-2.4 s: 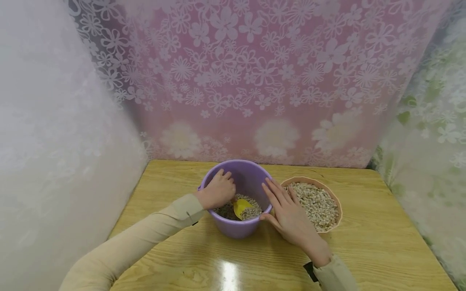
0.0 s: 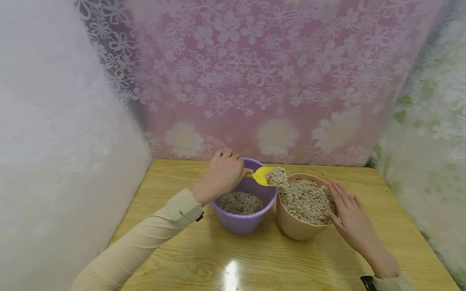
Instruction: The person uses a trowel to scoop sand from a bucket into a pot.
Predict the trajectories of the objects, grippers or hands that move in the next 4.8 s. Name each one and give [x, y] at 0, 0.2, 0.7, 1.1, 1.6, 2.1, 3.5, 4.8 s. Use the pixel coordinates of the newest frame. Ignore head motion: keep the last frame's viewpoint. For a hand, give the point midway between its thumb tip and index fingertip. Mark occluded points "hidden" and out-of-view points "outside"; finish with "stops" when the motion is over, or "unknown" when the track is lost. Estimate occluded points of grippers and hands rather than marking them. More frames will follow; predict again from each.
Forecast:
yellow trowel with blue handle: [259, 175] [273, 177] [295, 186] [306, 192] [300, 194] [289, 184] [290, 170] [258, 162]
left hand: [250, 171] [263, 171] [288, 182] [302, 186] [300, 186] [286, 171] [288, 159] [252, 158]
right hand: [328, 197] [332, 200] [334, 203] [334, 203] [334, 203] [334, 203] [333, 204] [325, 200]

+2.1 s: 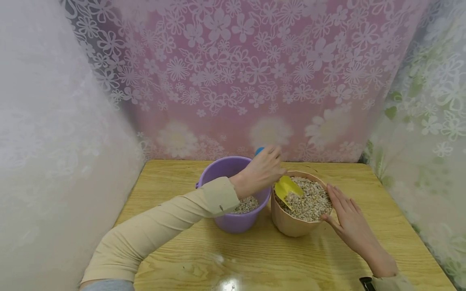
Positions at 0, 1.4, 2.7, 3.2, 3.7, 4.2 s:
yellow trowel with blue handle: [282, 182] [283, 168] [251, 160] [231, 178] [232, 195] hidden
left hand: [279, 169] [281, 157] [245, 156] [226, 174] [225, 192] unknown
right hand: [326, 200] [326, 200] [317, 197] [268, 188] [259, 191] unknown

